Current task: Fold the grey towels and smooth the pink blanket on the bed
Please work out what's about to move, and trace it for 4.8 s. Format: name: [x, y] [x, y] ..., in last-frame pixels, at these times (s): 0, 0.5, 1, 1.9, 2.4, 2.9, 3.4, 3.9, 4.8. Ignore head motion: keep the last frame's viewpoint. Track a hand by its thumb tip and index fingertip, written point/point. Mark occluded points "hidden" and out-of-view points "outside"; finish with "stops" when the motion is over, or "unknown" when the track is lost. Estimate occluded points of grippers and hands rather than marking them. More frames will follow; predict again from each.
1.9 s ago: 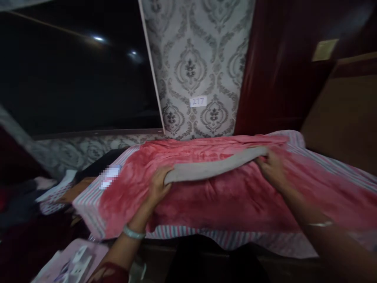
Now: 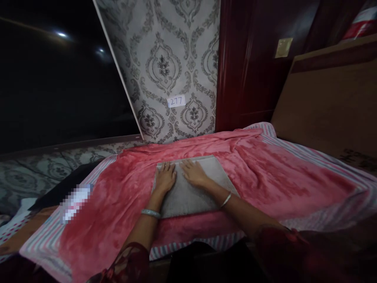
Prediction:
left hand: [173, 173]/[173, 165] [176, 174]/[175, 166] [175, 176]/[172, 168] [175, 188]/[171, 177] [169, 193]/[168, 180] [162, 186]/[157, 176] [168, 186]/[162, 176] [167, 190]/[168, 180] [160, 181]/[157, 178]
right hand: [184, 175]/[180, 166] [207, 167]/[209, 159] [195, 180]/[196, 169] [221, 190]/[219, 179] [175, 182]/[173, 172] [169, 184]/[164, 175] [166, 174]/[163, 168] [201, 165]/[202, 158] [220, 180]/[223, 170]

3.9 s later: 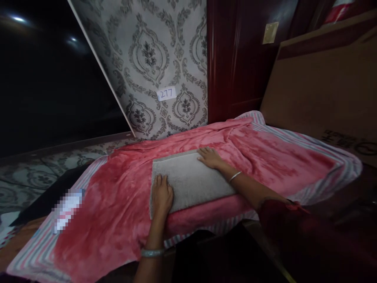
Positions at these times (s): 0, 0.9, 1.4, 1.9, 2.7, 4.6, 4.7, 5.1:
grey towel: [187, 181] [187, 180] [186, 179] [189, 173] [199, 190] [212, 203] [219, 208] [237, 220]
left hand: [166, 186]/[165, 176] [157, 177]/[154, 175] unknown
right hand: [198, 158]/[197, 151] [217, 171]/[219, 161] [215, 163]/[214, 163] [218, 138]/[215, 133] [225, 195]/[216, 198] [260, 219]/[244, 207] [276, 219]/[254, 209] [293, 209]/[277, 204]

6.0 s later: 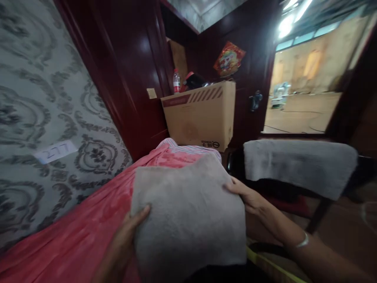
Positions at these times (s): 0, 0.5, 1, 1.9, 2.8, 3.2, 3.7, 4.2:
grey towel: [188, 216] [216, 194] [275, 156] [265, 166] stops
pink fleece blanket: [109, 220] [109, 220] [109, 220] [109, 220] [109, 220] [109, 220] [109, 220] [123, 260]
left hand: [152, 208]/[151, 203] [198, 165]/[195, 161] [256, 121]/[250, 118] [261, 128]/[257, 124] [118, 263]/[110, 249] outside outside outside
right hand: [224, 194]/[212, 186] [278, 185]/[261, 174] [333, 134]/[335, 124] [318, 133]/[314, 123] [204, 217]/[196, 219] [171, 213]/[167, 212] unknown

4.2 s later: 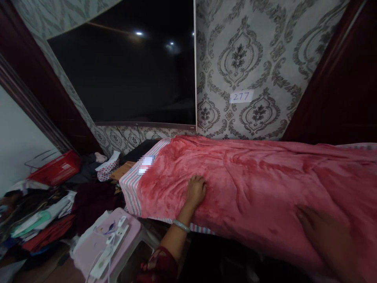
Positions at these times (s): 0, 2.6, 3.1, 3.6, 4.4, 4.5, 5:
pink fleece blanket: [253, 189] [249, 170] [285, 173] [291, 168] [286, 171] [285, 172] [289, 170]
right hand: [298, 211]/[292, 211] outside [345, 158]/[358, 150] [279, 143]/[273, 136] outside outside outside

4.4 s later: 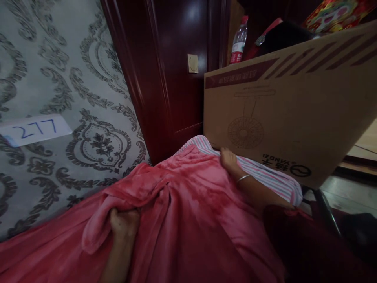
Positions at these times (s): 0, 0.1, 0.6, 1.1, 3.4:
pink fleece blanket: [165, 236] [166, 236] [167, 231] [166, 234] [168, 225]
left hand: [116, 198]/[126, 185] [116, 199]/[123, 186] [115, 196]/[122, 182] [126, 192]/[131, 182] [128, 198]/[128, 186]
right hand: [221, 155]/[219, 155] [222, 158]/[223, 161] [228, 150]/[227, 148] [242, 164]/[238, 167] [201, 154]/[203, 153]

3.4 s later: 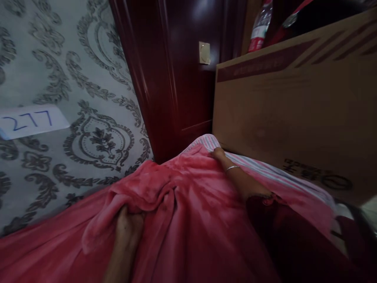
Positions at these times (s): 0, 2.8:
pink fleece blanket: [171, 232] [167, 223]
right hand: [209, 153]/[211, 153] [203, 148]/[200, 143]

